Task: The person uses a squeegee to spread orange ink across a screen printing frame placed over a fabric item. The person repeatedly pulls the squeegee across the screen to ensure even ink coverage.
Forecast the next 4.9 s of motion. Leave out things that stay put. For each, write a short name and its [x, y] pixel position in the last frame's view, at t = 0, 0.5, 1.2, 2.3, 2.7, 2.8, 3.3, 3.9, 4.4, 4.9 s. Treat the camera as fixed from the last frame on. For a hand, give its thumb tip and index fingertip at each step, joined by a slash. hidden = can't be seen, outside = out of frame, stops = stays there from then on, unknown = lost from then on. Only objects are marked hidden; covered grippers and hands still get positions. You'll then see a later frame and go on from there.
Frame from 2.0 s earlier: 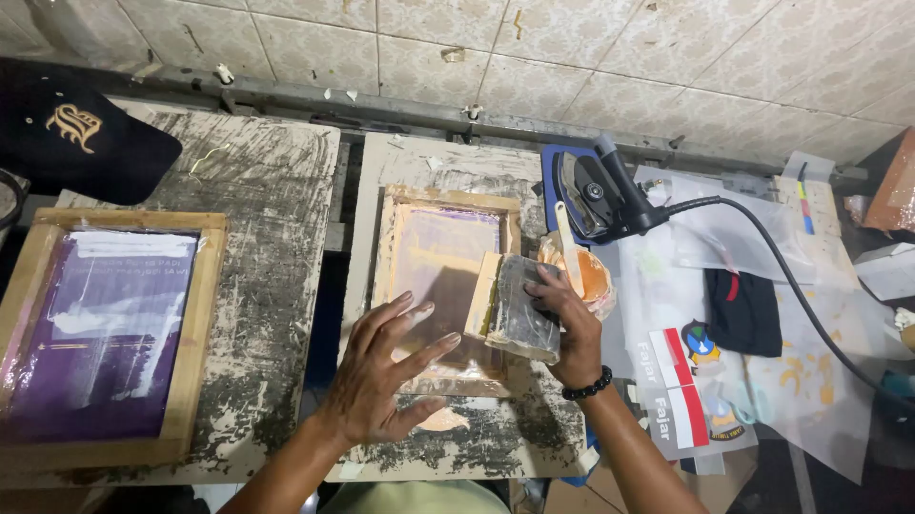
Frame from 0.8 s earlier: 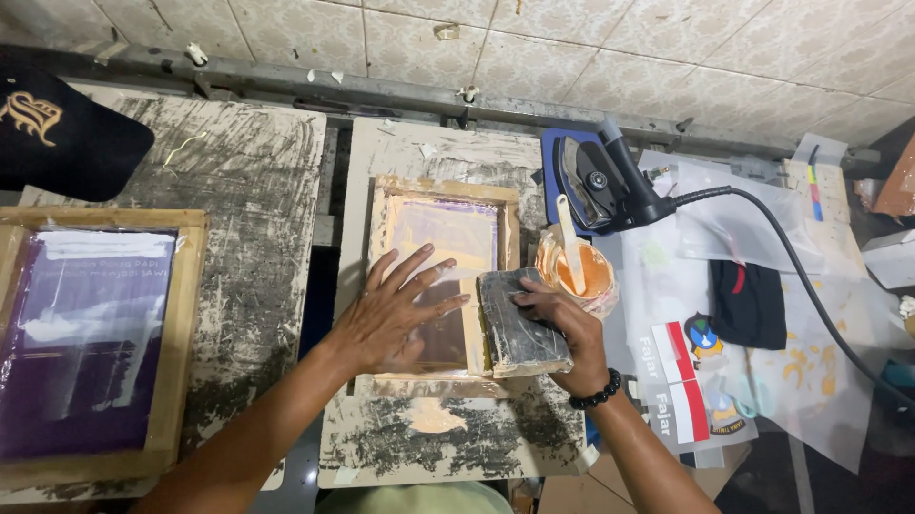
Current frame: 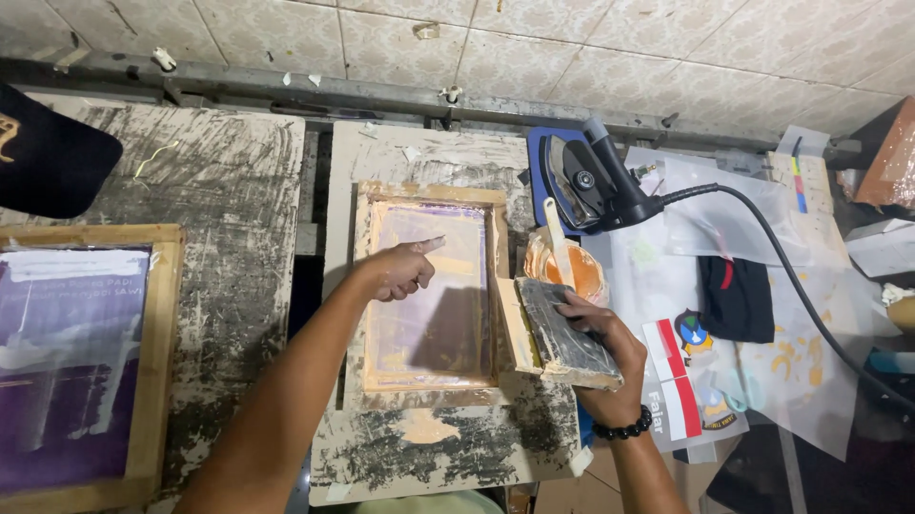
metal-handled squeegee: [558, 331] [569, 338] [538, 283] [484, 233] [435, 238] [433, 240] [434, 270] [450, 221] [425, 239] [440, 312]
left hand: [421, 285]/[441, 238] [407, 288]/[443, 241] [394, 327]/[402, 298] [380, 387]/[357, 341] [382, 389]/[355, 343] [383, 387]/[357, 342] [377, 387]/[349, 342] stops
right hand: [552, 346]/[573, 335] [563, 352]/[590, 340] [535, 294]/[549, 274] [483, 255]/[494, 243] [456, 244]/[446, 251] [448, 240]/[441, 242] [449, 269]/[435, 263] [464, 224]/[459, 229] [446, 242]/[433, 243] [447, 310]/[435, 308]

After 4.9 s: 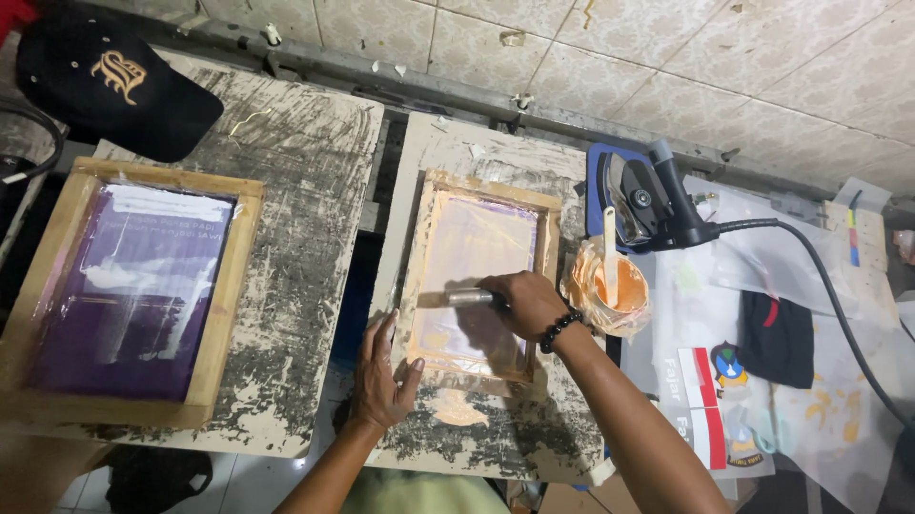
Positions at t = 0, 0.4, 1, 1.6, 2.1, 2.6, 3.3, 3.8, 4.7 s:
metal-handled squeegee: [483, 298] [497, 214] [481, 276] [499, 283] [486, 251] [492, 220] [494, 258] [472, 241] [479, 253]
right hand: [490, 298]/[479, 295] [515, 219]/[502, 214] [495, 277]/[488, 276] [504, 283]/[510, 272] [496, 263]/[484, 239] [512, 229]/[497, 214] [505, 275]/[497, 265] [490, 250]/[479, 242] [484, 256]/[479, 242]

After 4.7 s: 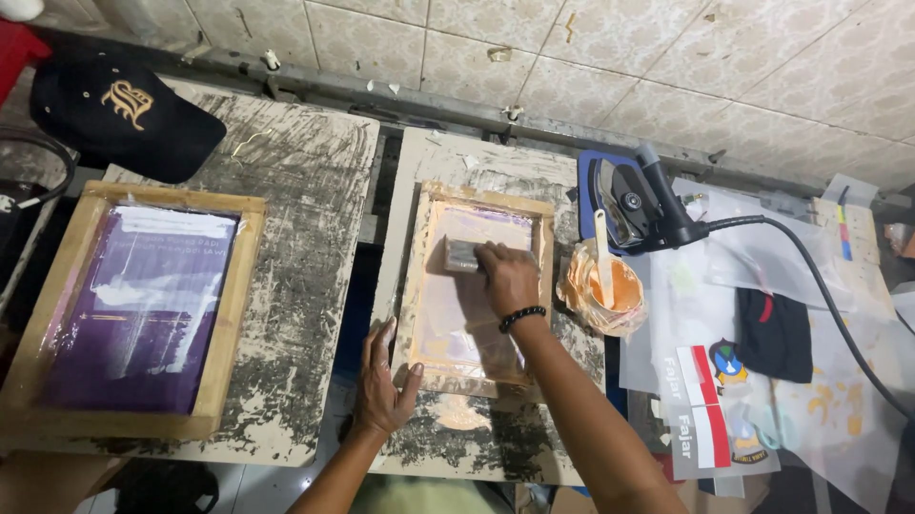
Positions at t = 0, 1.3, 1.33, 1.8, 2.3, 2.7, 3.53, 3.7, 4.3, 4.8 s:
metal-handled squeegee: [475, 258] [487, 260] [488, 253] [482, 271] [485, 233] [473, 296] [481, 248] [487, 225] [470, 312] [490, 214]
right hand: [480, 261]/[475, 248] [506, 269]/[491, 257] [506, 264]/[489, 252] [498, 277]/[488, 268] [494, 242]/[491, 234] [481, 298]/[483, 298] [499, 249]/[490, 254] [499, 225]/[494, 230] [475, 319]/[478, 323] [498, 218]/[496, 224]

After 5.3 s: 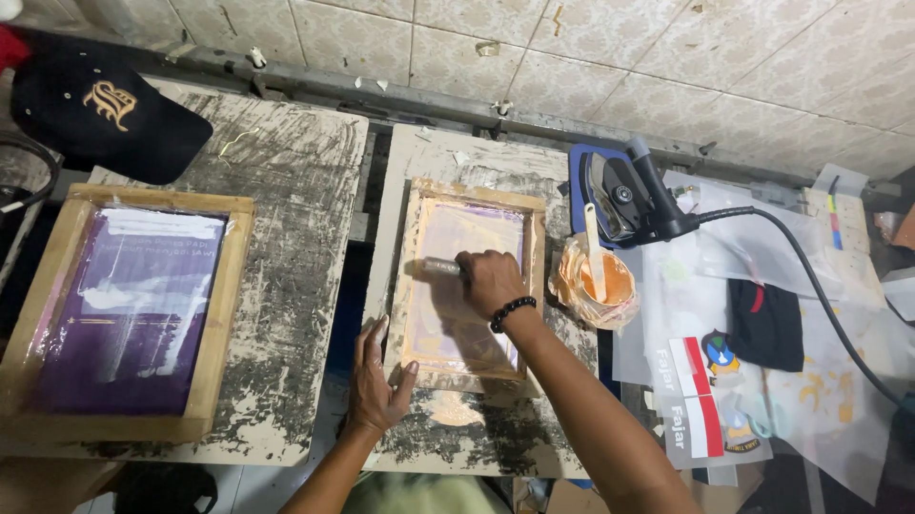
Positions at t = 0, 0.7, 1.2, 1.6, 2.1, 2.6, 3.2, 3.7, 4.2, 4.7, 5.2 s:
metal-handled squeegee: [455, 270] [474, 252] [478, 236] [470, 250] [520, 318] [537, 336] [545, 355] stops
left hand: [409, 363]/[383, 320] [410, 364]/[384, 321] [410, 364]/[384, 321] [411, 363]/[386, 318] [396, 354]/[372, 315] [396, 354]/[372, 317] [388, 354]/[375, 321] [390, 345]/[372, 319] [400, 344]/[381, 312] [396, 343]/[381, 312] [395, 352]/[378, 321]
right hand: [466, 275]/[463, 271] [480, 253]/[470, 238] [490, 239]/[486, 241] [484, 254]/[476, 260] [513, 304]/[526, 284] [519, 310]/[545, 299] [553, 361]/[535, 373] [551, 355]/[539, 356] [556, 359]/[556, 350] [552, 358]/[554, 346] [531, 381]/[528, 359]

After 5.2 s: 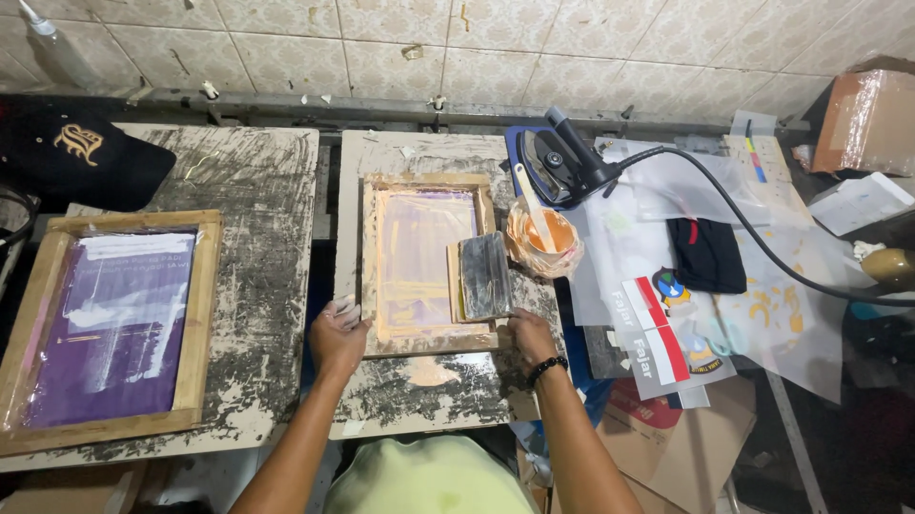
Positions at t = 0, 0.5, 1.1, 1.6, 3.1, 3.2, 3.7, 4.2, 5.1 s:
metal-handled squeegee: [479, 277] [474, 269] [463, 267] [459, 262] [406, 173] [406, 178] [420, 218] [415, 208] [415, 185]
left hand: [372, 323]/[352, 300] [342, 325]/[335, 308] [344, 318]/[334, 300] [353, 326]/[343, 311] [364, 313]/[356, 298] stops
right hand: [502, 333]/[499, 317] [497, 290]/[510, 284] [495, 293]/[508, 294] [489, 286]/[502, 286] [442, 205]/[433, 201] [432, 212]/[436, 210] [451, 259]/[445, 248] [446, 241]/[437, 239] [448, 220]/[436, 216]

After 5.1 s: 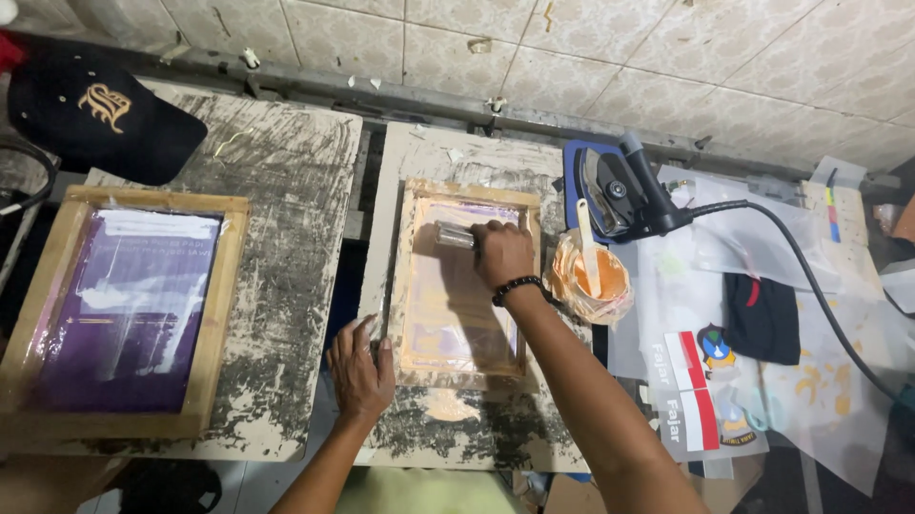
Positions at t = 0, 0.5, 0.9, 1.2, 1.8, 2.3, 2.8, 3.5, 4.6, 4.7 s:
metal-handled squeegee: [467, 237] [473, 233] [459, 248] [462, 284] [468, 241] [461, 223] [453, 297] [469, 250] [462, 246] [456, 267]
right hand: [486, 246]/[473, 239] [492, 240]/[482, 242] [480, 254]/[469, 250] [471, 291]/[475, 298] [482, 248]/[477, 245] [481, 230]/[474, 232] [476, 309]/[471, 305] [487, 261]/[478, 253] [474, 243]/[465, 245] [465, 276]/[460, 263]

